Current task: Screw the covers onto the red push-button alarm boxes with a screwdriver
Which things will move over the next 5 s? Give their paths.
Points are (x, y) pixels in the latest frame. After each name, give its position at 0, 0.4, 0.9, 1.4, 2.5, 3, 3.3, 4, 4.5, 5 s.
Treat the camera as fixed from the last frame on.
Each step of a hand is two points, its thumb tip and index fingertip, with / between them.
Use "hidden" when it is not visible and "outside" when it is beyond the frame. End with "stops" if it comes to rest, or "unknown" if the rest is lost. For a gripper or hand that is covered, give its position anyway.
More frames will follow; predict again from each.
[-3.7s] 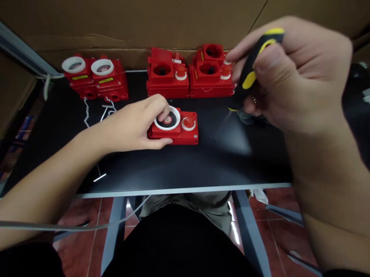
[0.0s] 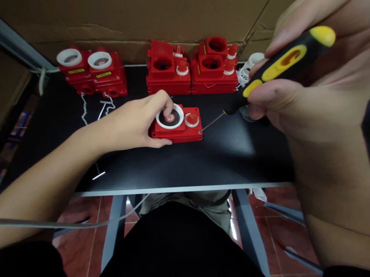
black and yellow screwdriver: (263, 79) (263, 88) (271, 103) (270, 94) hidden hidden hidden (274, 100) hidden (276, 95)
red alarm box cover: (180, 123) (180, 123) (182, 134) (183, 132) (182, 130) stops
red alarm box base: (179, 139) (179, 139) (179, 151) (179, 149) (180, 147) stops
small silver screw: (201, 132) (201, 131) (201, 150) (202, 146) (201, 144) stops
round glass disc: (170, 118) (170, 118) (172, 127) (174, 126) (172, 124) stops
black pad with red button: (170, 118) (171, 118) (172, 127) (174, 126) (172, 124) stops
white plastic ring: (170, 116) (170, 116) (172, 126) (174, 124) (172, 122) stops
left hand: (168, 139)/(164, 119) (168, 140)/(165, 118) (169, 148)/(167, 126) (170, 147)/(166, 125) (171, 146)/(168, 124) (170, 145)/(167, 124) (169, 145)/(166, 124) (170, 145)/(170, 123) (171, 145)/(167, 124) (172, 143)/(167, 123)
right hand: (249, 138)/(282, 50) (242, 104)/(278, 61) unknown

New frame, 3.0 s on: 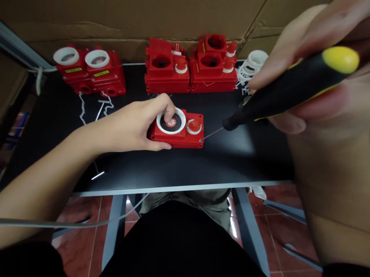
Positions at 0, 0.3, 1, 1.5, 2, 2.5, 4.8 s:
black and yellow screwdriver: hidden hidden (274, 96) hidden (276, 91) (282, 98) hidden

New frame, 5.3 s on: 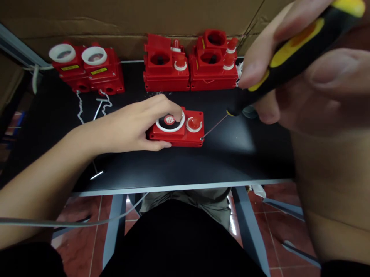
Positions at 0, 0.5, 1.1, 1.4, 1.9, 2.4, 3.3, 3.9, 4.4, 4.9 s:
black and yellow screwdriver: hidden (278, 78) (281, 84) (280, 76) hidden (271, 81) (265, 92) (218, 133) (253, 97) (282, 66)

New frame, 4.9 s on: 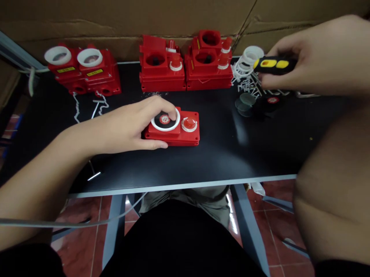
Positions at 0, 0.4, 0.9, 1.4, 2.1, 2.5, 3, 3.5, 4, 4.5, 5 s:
black and yellow screwdriver: (276, 65) (268, 68) (245, 63) (224, 83) (222, 86) (222, 86) (219, 91) (216, 95) (203, 129) (197, 126) (194, 128)
red alarm box cover: (176, 125) (176, 124) (176, 125) (176, 125) (176, 124) (176, 123) (175, 122) (149, 69) (153, 78) (159, 93) (168, 105)
red alarm box base: (175, 142) (175, 142) (174, 143) (173, 143) (168, 135) stops
white plastic ring: (165, 118) (166, 116) (166, 118) (168, 118) (167, 117) (167, 116) (166, 113) (128, 61) (142, 73) (154, 83) (158, 100)
left hand: (167, 144)/(173, 120) (168, 144)/(166, 124) (170, 144)/(175, 122) (170, 148)/(169, 103) (170, 146)/(168, 104) (171, 148)/(169, 102) (172, 151)/(166, 100) (162, 116)/(144, 54) (161, 101)/(147, 70) (163, 108)/(153, 81) (146, 104)/(153, 88)
right hand: (242, 80)/(267, 78) (253, 83)/(270, 81) (241, 75)/(240, 72) (217, 91)/(208, 91) (215, 94)/(203, 96) (215, 94)/(204, 97) (211, 101)/(206, 98) (202, 101)/(205, 103) (175, 136)/(174, 115) (173, 130)/(168, 113) (170, 130)/(166, 123)

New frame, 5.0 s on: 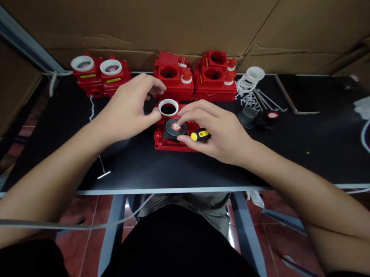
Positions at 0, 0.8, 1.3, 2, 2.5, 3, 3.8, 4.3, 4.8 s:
black and yellow screwdriver: (202, 135) (263, 96) (254, 96) (200, 132) (300, 73) (299, 97) (311, 74) (226, 104) (219, 118)
round glass disc: (176, 128) (242, 110) (244, 113) (244, 113) (244, 113) (244, 113) (244, 113) hidden hidden
black pad with red button: (176, 128) (176, 128) (176, 128) (175, 129) (265, 88) (275, 112) (279, 113) stops
left hand: (158, 110)/(165, 96) (173, 138)/(172, 119) (171, 141)/(174, 119) (169, 139)/(178, 122) (174, 139)/(176, 121) (172, 136)/(176, 119) (167, 127)/(172, 109) (164, 118)/(164, 103) (167, 117)/(168, 107)
right hand: (180, 135)/(176, 129) (239, 120)/(248, 110) (221, 111)/(226, 100) (178, 131)/(176, 127) (249, 93)/(264, 91) (265, 107)/(284, 107) (265, 87)/(284, 86) (211, 108)/(210, 110) (209, 125)/(202, 116)

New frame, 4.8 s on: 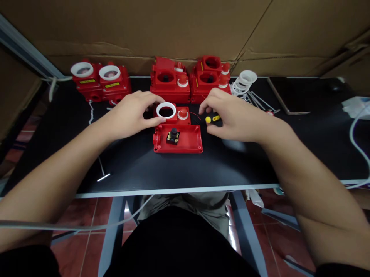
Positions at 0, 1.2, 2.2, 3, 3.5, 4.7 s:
black and yellow screwdriver: (215, 119) (219, 127) stops
red alarm box cover: (174, 115) (184, 108) (189, 129) stops
white plastic ring: (166, 110) (176, 106) (191, 128) (189, 124) stops
left hand: (165, 119)/(165, 110) (178, 129)/(174, 91) (194, 152)/(184, 126) (192, 143)/(184, 121) (193, 144)/(185, 121) (192, 147)/(185, 122)
right hand: (206, 127)/(199, 118) (194, 111)/(192, 90) (178, 155)/(184, 114) (185, 141)/(182, 104) (195, 139)/(183, 117) (186, 153)/(175, 114)

